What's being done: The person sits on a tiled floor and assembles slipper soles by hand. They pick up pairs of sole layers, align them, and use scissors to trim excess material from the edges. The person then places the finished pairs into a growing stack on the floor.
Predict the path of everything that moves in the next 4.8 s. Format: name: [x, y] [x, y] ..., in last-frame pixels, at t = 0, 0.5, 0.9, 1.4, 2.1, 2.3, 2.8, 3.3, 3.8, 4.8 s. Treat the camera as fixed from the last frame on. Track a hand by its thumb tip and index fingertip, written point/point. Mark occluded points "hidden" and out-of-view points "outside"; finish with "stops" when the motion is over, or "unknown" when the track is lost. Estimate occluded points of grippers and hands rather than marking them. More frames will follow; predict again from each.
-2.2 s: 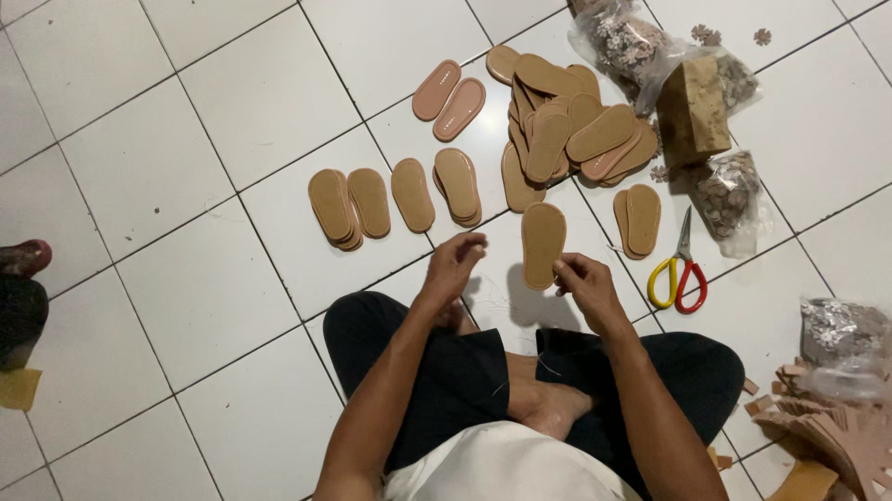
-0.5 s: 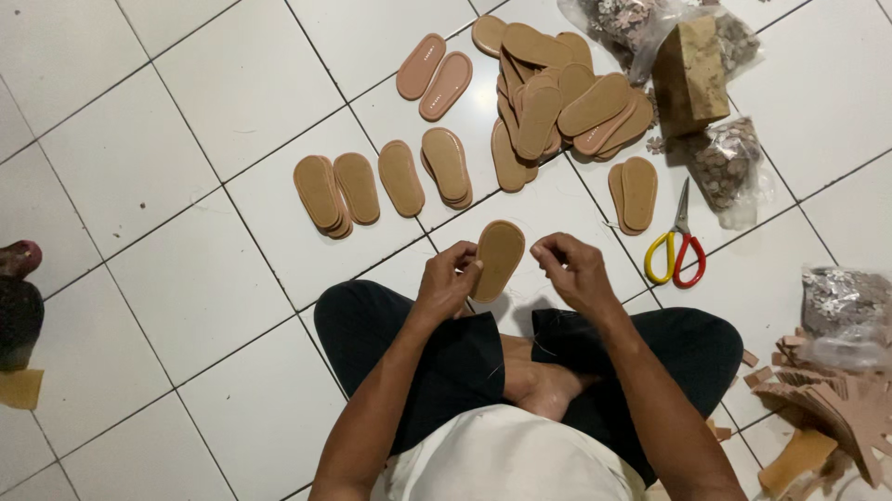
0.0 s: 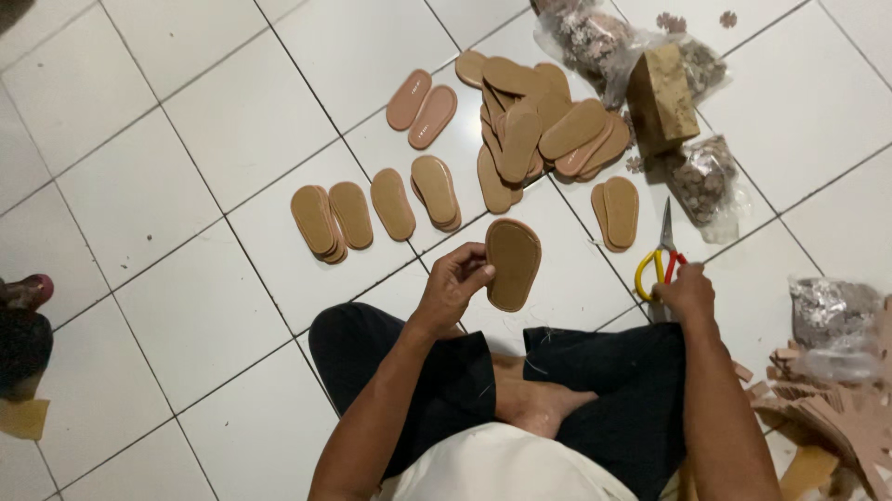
scissors with red and yellow handles: [663, 255] [613, 321] [590, 349] [579, 310] [532, 299] [531, 288] stops
tan slipper sole: [511, 264] [481, 240] [466, 273] [434, 231] [499, 251] [528, 258] [514, 239] [561, 227] [557, 227] [546, 227]
tan slipper sole: [519, 145] [519, 145] [519, 145] [519, 145] [519, 145] [519, 145] [519, 145] [519, 145] [519, 145] [485, 257]
left hand: [494, 270]/[499, 258] [453, 236]/[466, 226] [438, 265]/[452, 254] [415, 239]/[421, 223] [483, 257]/[488, 250] [511, 265]/[516, 259] [463, 280]/[470, 274] [471, 272]/[478, 269] [459, 276]/[465, 273] [467, 232]/[473, 209]
right hand: [647, 284]/[683, 269] [631, 321]/[586, 333] [622, 345]/[566, 376] [567, 329]/[571, 337] [543, 284]/[536, 278] [549, 286]/[545, 274] [530, 263]/[531, 256] [572, 250]/[574, 245] [527, 182]/[550, 183] [520, 220]/[517, 219]

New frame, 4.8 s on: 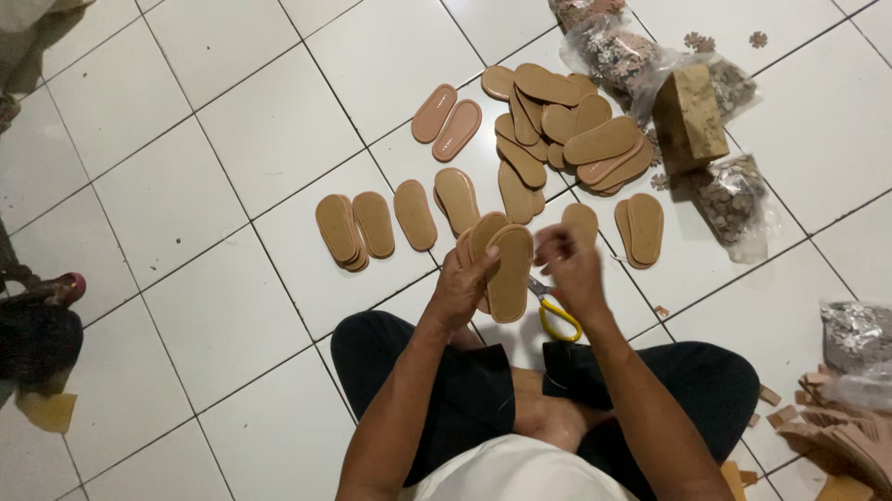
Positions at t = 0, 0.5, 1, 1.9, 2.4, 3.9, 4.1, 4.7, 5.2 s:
tan slipper sole: [509, 273] [508, 303] [502, 292] [610, 234] stops
tan slipper sole: [484, 239] [486, 278] [467, 274] [483, 299] [494, 284] [478, 286] [494, 320] [555, 363] [555, 363]
tan and pink slipper sole: hidden hidden hidden hidden [459, 296] [449, 299] [455, 311] [474, 343] [480, 352]
left hand: [494, 248]/[500, 226] [492, 284]/[494, 256] [479, 276]/[480, 251] [452, 282]/[474, 266] [465, 274]/[471, 260] [445, 269]/[457, 254] [464, 297]/[468, 274] [457, 312]/[450, 288] [476, 357]/[479, 348]
right hand: [546, 238]/[543, 236] [520, 308]/[528, 298] [531, 358]/[533, 328] [620, 251]/[630, 245] [517, 325]/[514, 319] [519, 359]/[513, 358] [557, 328]/[550, 326] [537, 318]/[527, 325] [481, 327]/[473, 328]

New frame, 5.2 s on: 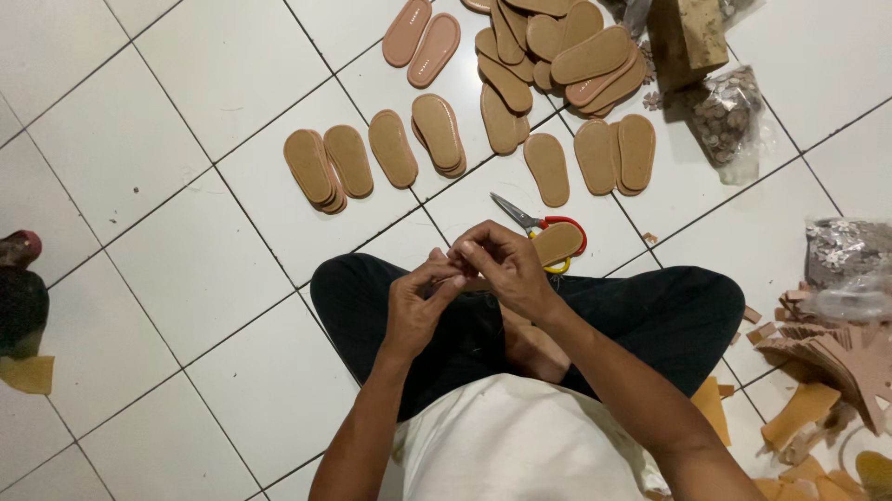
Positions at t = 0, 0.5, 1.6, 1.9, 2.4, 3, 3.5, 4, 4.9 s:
scissors with red and yellow handles: [537, 227] [536, 227] [471, 322] [466, 272] [448, 248] [534, 324] [485, 308] [559, 315] [493, 251]
tan and pink slipper sole: [467, 276] hidden [381, 271] [382, 272] [406, 291] [435, 319] [449, 306] [404, 273] [439, 275]
left hand: [463, 281]/[465, 272] [366, 269]/[363, 260] [383, 293]/[386, 295] [349, 285]/[361, 290] [385, 310]/[387, 299] [416, 314]/[419, 280] [429, 300]/[430, 280] [380, 271]/[383, 252] [420, 278]/[417, 259]
right hand: [467, 248]/[459, 250] [552, 250]/[552, 243] [475, 296]/[478, 356] [445, 299]/[457, 302] [436, 281]/[443, 278] [550, 314]/[543, 371] [478, 308]/[492, 300] [546, 330]/[547, 327] [457, 278]/[464, 254]

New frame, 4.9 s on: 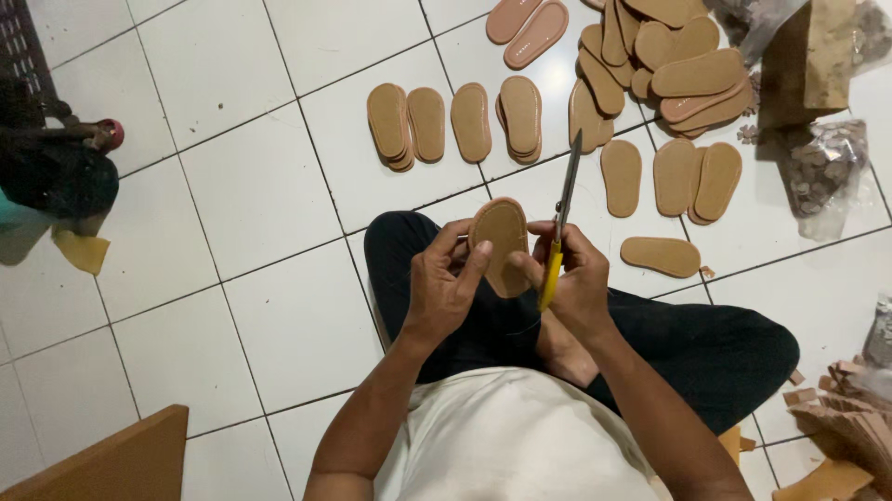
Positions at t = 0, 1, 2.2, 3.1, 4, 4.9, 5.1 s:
tan slipper sole: [675, 177] [675, 177] [675, 177] [675, 177] [675, 165] [687, 151] [687, 151]
tan slipper sole: [661, 256] [661, 256] [661, 256] [661, 256] [661, 256] [594, 251] [589, 220]
tan and pink slipper sole: [503, 248] [518, 231] [527, 233] [720, 174] [750, 186] stops
left hand: [488, 244]/[487, 227] [495, 217]/[505, 213] [503, 214]/[513, 212] [501, 243]/[502, 236] [498, 240]/[500, 232] [592, 240]/[594, 219] [583, 208]/[583, 202]
right hand: [519, 256]/[530, 235] [542, 230]/[546, 213] [556, 265]/[549, 254] [692, 199]/[711, 186] [655, 185]/[678, 162] [625, 233]/[630, 212] [593, 239]/[602, 221]

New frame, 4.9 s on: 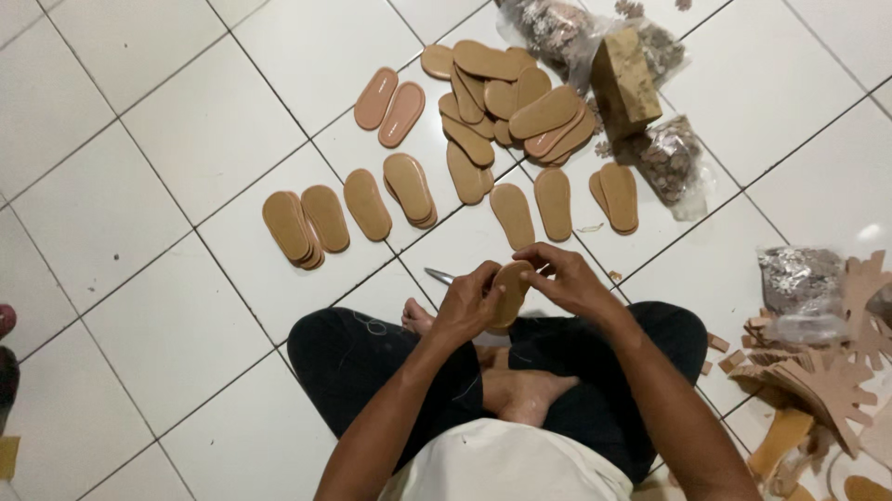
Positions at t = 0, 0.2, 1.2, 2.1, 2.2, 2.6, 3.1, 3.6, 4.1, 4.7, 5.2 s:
tan slipper sole: [507, 294] [498, 264] [504, 199] [511, 213] [511, 213] [511, 213] [511, 213] [511, 213] [475, 214] hidden hidden
tan slipper sole: hidden hidden hidden [452, 202] [454, 204] [470, 205] [571, 212] [546, 191] [545, 184] stops
tan slipper sole: hidden hidden hidden [425, 201] [423, 204] [426, 217] [421, 235] [438, 242] [440, 248] [470, 213] [469, 208]
left hand: [499, 287]/[495, 268] [486, 258]/[486, 250] [494, 295]/[491, 268] [440, 231]/[445, 221] [439, 234]/[444, 222] [437, 247]/[440, 226] [431, 262]/[432, 238] [444, 272]/[446, 247] [446, 279]/[448, 254] [451, 266]/[450, 256] [445, 261]/[449, 257]
right hand: [525, 272]/[524, 251] [504, 283]/[508, 263] [491, 200]/[504, 174] [471, 235]/[469, 224] [469, 241]/[466, 230] [485, 246]/[481, 237] [577, 240]/[578, 232] [560, 213]/[561, 204] [496, 240]/[505, 229] [487, 237]/[501, 221] [533, 101]/[592, 115]

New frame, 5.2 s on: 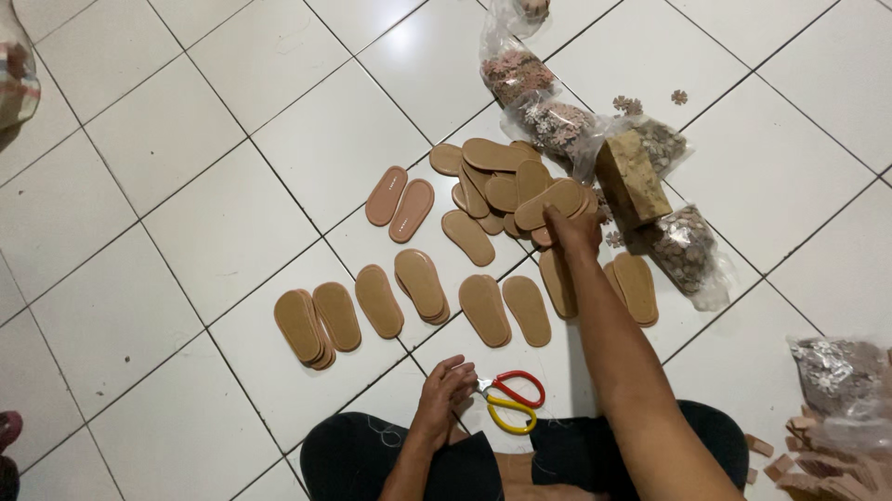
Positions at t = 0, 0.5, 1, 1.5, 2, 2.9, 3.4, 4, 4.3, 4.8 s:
tan slipper sole: [549, 205] [556, 198] [515, 316] [459, 392] [438, 402] [364, 299] stops
tan and pink slipper sole: hidden hidden hidden hidden hidden [349, 380] [414, 359] [350, 332] [336, 321] [288, 330]
bunch of tan slipper soles: [569, 212] [575, 203] [530, 305] [438, 381] [419, 393] [353, 390] [369, 375] [330, 439] [330, 443] [317, 400]
left hand: [460, 368]/[463, 359] [463, 369]/[466, 363] [460, 341]/[479, 313] [448, 363]/[452, 330] [430, 368]/[426, 357] [330, 369]/[345, 349] [360, 361]/[371, 338] [317, 423]/[328, 391] [316, 428]/[331, 395] [297, 390]/[315, 361]
right hand: [542, 203]/[602, 212] [552, 194]/[576, 204] [531, 316]/[519, 306] [492, 403]/[489, 390] [462, 425]/[464, 418] [369, 326]/[376, 326] [422, 371]/[417, 359] [395, 343]/[399, 328] [378, 335]/[389, 316] [356, 329]/[360, 329]

